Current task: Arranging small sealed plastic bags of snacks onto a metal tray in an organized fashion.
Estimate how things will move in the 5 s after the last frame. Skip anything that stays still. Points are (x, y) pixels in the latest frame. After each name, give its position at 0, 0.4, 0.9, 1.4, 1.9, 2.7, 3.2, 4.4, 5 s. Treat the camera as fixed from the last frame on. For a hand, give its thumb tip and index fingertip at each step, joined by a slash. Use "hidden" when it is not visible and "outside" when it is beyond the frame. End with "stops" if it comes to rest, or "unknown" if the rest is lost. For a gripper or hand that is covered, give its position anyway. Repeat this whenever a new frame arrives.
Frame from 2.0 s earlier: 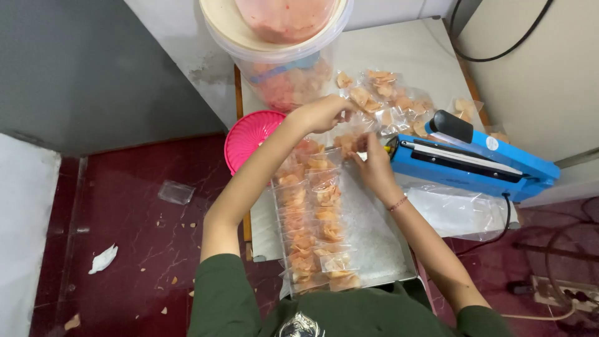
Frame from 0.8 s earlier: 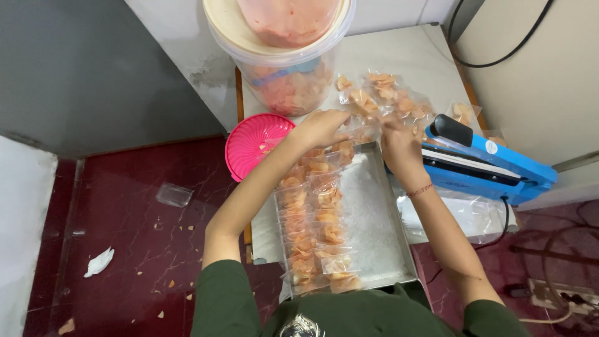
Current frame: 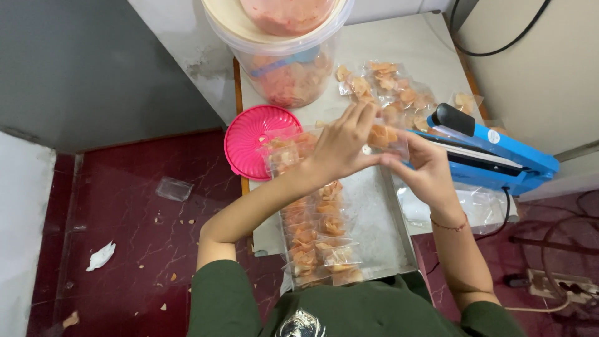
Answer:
small clear bag of orange chips: (382, 137) (366, 156) (354, 151) (353, 155) (351, 159) (351, 159) hidden hidden hidden
small clear bag of orange chips: (360, 89) (360, 89) (360, 89) (360, 89) (367, 93) (378, 119) (370, 155) (356, 162) hidden
left hand: (396, 164)/(380, 117) (338, 135)/(336, 116) (341, 147)/(345, 134) (350, 163)/(365, 111) (365, 142)/(365, 99) (357, 119)/(358, 100) (361, 137)/(364, 122) (344, 166)/(365, 131) (347, 166)/(365, 134)
right hand: (377, 160)/(386, 125) (365, 157)/(363, 150) (353, 159)/(358, 144) (355, 162)/(373, 132) (373, 108)/(379, 106) (416, 108)/(416, 90) (391, 156)/(392, 146) (356, 169)/(356, 153) (371, 122)/(370, 113)

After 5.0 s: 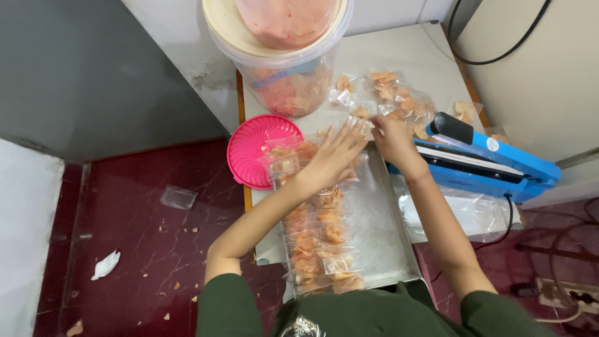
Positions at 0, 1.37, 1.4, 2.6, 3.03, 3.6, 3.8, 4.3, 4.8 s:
small clear bag of orange chips: (360, 113) (360, 113) (360, 113) (361, 115) (358, 117) (380, 183) (374, 190) (362, 187) (358, 187)
left hand: (347, 174)/(364, 142) (365, 174)/(364, 142) (365, 175)/(364, 142) (371, 188)/(361, 140) (366, 152)/(342, 108) (364, 184)/(376, 161) (366, 185)/(371, 167) (359, 193)/(362, 176) (352, 181)/(355, 173)
right hand: (371, 130)/(369, 122) (356, 189)/(362, 177) (354, 188)/(361, 176) (356, 126)/(358, 114) (364, 141)/(376, 122) (376, 194)/(383, 186) (368, 199)/(372, 193) (362, 199)/(366, 186) (364, 199)/(373, 178)

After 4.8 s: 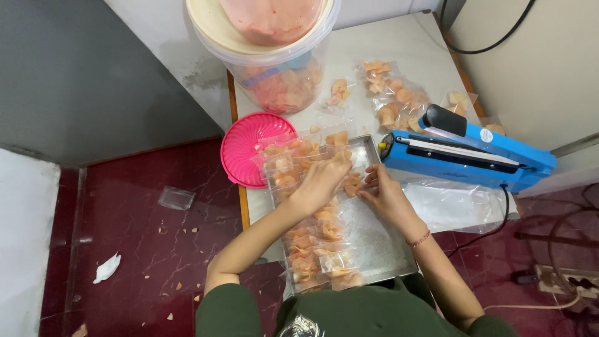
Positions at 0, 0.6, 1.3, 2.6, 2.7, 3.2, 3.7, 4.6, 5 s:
small clear bag of orange chips: (338, 91) (338, 91) (344, 95) (385, 167) (388, 168) (377, 190) (352, 193) (356, 195) (355, 197)
left hand: (347, 178)/(350, 170) (348, 177)/(347, 165) (367, 174)/(353, 176) (354, 165)/(347, 170) (355, 168)/(351, 172) (333, 172)/(333, 173) (349, 205)/(354, 160) (343, 179)/(342, 162) (344, 176)/(343, 171)
right hand: (359, 196)/(368, 174) (375, 152)/(381, 135) (344, 110)/(340, 106) (405, 141)/(400, 138) (414, 139)/(407, 139) (379, 165)/(376, 166) (354, 190)/(352, 186) (360, 207)/(375, 166) (357, 206)/(387, 159)

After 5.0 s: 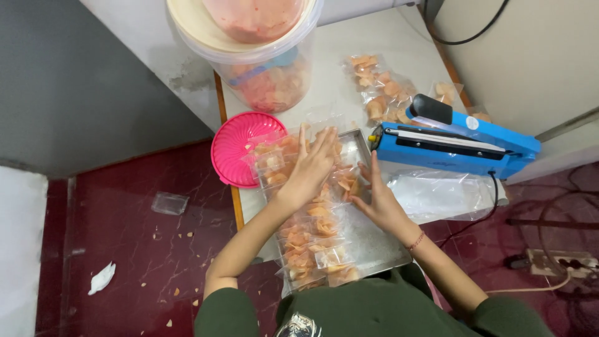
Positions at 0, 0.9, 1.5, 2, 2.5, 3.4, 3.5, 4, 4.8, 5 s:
small clear bag of orange chips: (375, 110) (375, 110) (375, 110) (371, 101) (355, 124) (354, 197) (356, 196) (353, 203) (349, 209) (349, 209)
left hand: (334, 169)/(333, 164) (343, 196)/(346, 155) (352, 179)/(344, 141) (347, 180)/(340, 145) (337, 157)/(315, 120) (351, 188)/(349, 180) (349, 192)/(350, 184) (351, 203)/(352, 185) (351, 204)/(348, 193) (356, 190)/(348, 185)
right hand: (348, 198)/(375, 150) (342, 207)/(358, 157) (371, 143)/(371, 115) (367, 109)/(366, 103) (379, 141)/(374, 111) (368, 207)/(369, 197) (373, 202)/(372, 191) (364, 209)/(362, 203) (366, 215)/(367, 193) (371, 164)/(368, 156)

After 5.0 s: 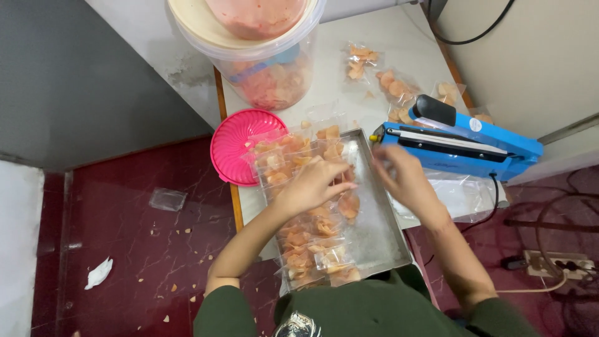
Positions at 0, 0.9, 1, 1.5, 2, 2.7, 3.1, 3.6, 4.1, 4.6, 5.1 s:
small clear bag of orange chips: (362, 53) (343, 97) (345, 96) (356, 165) (363, 178) (383, 187) (391, 176) (382, 142) (359, 132) (351, 134) (353, 138)
small clear bag of orange chips: (356, 70) (350, 138) (350, 145) (347, 178) (351, 190) (325, 183) (322, 182) (325, 172) (323, 173) (324, 169) (321, 149)
left hand: (356, 191)/(348, 185) (351, 165)/(349, 165) (348, 160)/(346, 160) (340, 173)/(324, 128) (367, 202)/(353, 168) (335, 182)/(334, 173) (329, 177)/(323, 160) (332, 166)/(323, 150) (331, 167)/(322, 151) (331, 168)/(322, 151) (325, 145)/(318, 131)
right hand: (372, 164)/(369, 155) (344, 105)/(343, 93) (348, 99)/(345, 84) (352, 183)/(366, 140) (355, 194)/(369, 154) (394, 180)/(398, 164) (408, 171)/(414, 154) (382, 149)/(392, 136) (366, 141)/(371, 135) (358, 140)/(363, 118) (369, 131)/(377, 101)

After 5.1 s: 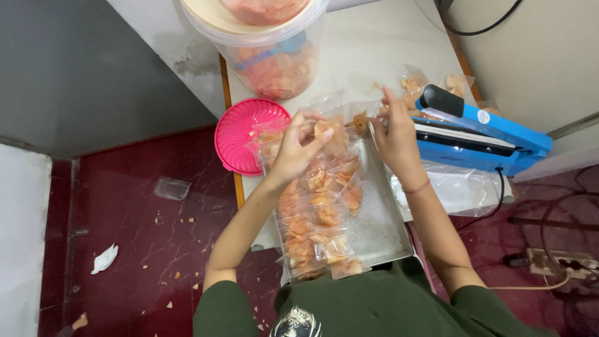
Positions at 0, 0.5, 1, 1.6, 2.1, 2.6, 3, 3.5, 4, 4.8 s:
small clear bag of orange chips: (328, 133) (303, 74) hidden hidden hidden hidden hidden hidden hidden hidden
small clear bag of orange chips: (385, 110) (376, 113) (363, 124) (362, 123) hidden hidden hidden hidden hidden hidden
small clear bag of orange chips: hidden hidden (398, 103) (398, 103) (398, 103) (401, 95) (414, 73) (411, 79) (417, 58) (371, 145)
left hand: (332, 132)/(324, 118) (328, 94)/(327, 76) (330, 116)/(337, 103) (334, 100)/(338, 86) (382, 111)/(388, 101) (406, 81)/(408, 73) (400, 96)/(405, 85) (395, 93)/(400, 87) (400, 57)/(399, 52) (368, 164)/(369, 121)
right hand: (376, 120)/(386, 89) (381, 118)/(390, 102) (359, 137)/(366, 124) (362, 136)/(395, 96) (411, 121)/(407, 113) (435, 82)/(427, 69) (422, 90)/(413, 86) (413, 94)/(410, 84) (425, 67)/(426, 50) (385, 142)/(382, 132)

